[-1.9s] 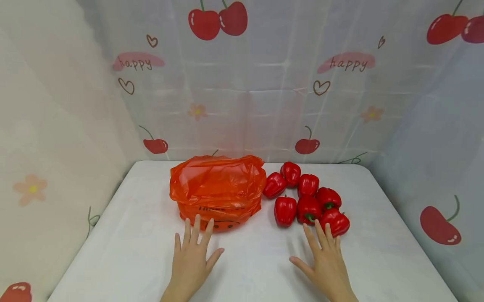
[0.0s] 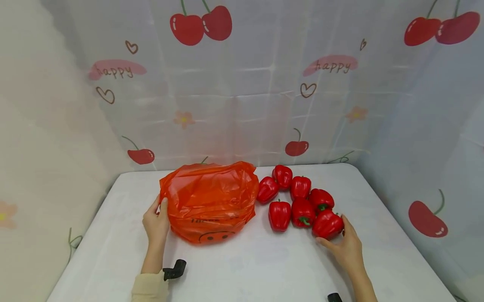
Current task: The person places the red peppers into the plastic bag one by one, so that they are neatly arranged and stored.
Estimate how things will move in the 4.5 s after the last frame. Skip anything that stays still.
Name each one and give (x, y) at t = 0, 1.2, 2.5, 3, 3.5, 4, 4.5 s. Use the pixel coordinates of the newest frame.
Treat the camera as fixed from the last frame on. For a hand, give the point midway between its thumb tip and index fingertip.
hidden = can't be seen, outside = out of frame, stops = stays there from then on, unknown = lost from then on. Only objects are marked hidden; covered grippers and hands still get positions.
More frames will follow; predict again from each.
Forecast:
red bell pepper: (327, 224) (326, 200) (195, 196) (191, 204) (191, 207) stops
right hand: (333, 227) (329, 202) (199, 194) (196, 202) (197, 196) (226, 184) (298, 178)

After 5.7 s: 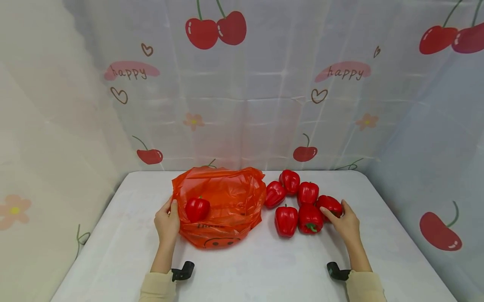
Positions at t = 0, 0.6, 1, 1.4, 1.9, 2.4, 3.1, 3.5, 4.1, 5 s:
red bell pepper: (330, 206) (330, 207) (332, 208) (333, 199) (298, 179) (243, 186) (219, 210) stops
right hand: (336, 205) (334, 207) (336, 207) (337, 198) (301, 179) (244, 186) (219, 209) (214, 213) (218, 210) (282, 195)

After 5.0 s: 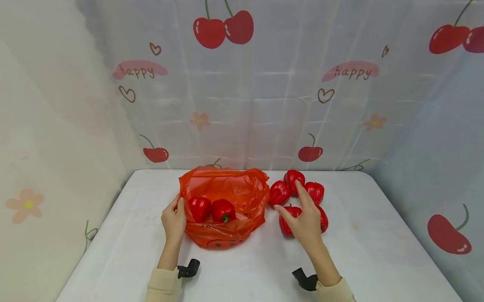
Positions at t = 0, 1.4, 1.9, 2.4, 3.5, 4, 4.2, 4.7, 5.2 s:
red bell pepper: (322, 220) (315, 217) (316, 217) (321, 205) (247, 190) (242, 197) stops
right hand: (287, 194) (320, 216) (319, 216) (324, 203) (248, 189) (244, 197) (244, 197) (246, 196) (258, 195)

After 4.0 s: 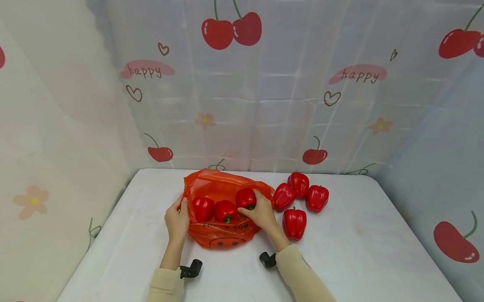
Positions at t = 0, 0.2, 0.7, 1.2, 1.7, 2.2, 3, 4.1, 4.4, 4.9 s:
red bell pepper: (294, 223) (294, 223) (294, 223) (294, 223) (294, 223) (294, 223) (294, 222) (285, 202) (261, 192) (230, 190)
right hand: (247, 198) (247, 198) (249, 198) (262, 197) (299, 203) (303, 216) (298, 224) (287, 203) (263, 194) (232, 191)

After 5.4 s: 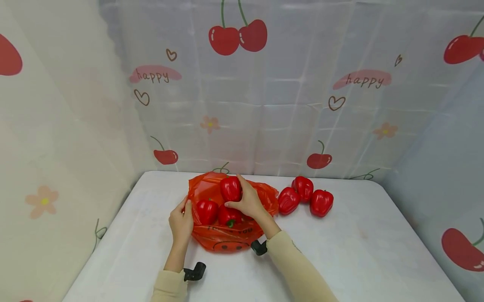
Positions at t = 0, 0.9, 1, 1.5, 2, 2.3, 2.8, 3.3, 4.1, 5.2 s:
red bell pepper: (321, 203) (321, 203) (321, 203) (321, 203) (321, 203) (321, 203) (321, 203) (322, 200) (323, 200) (284, 179)
right hand: (234, 188) (235, 189) (235, 190) (236, 190) (256, 186) (286, 181) (325, 189) (327, 200) (327, 202) (287, 178)

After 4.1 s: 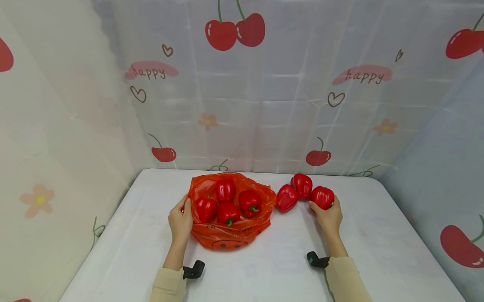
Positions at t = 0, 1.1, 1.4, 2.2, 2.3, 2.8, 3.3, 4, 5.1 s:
red bell pepper: (322, 198) (282, 177) (254, 177) (235, 190) (235, 191) (233, 194) stops
right hand: (325, 199) (285, 176) (257, 177) (237, 189) (237, 189) (236, 192) (241, 190) (266, 175) (308, 181)

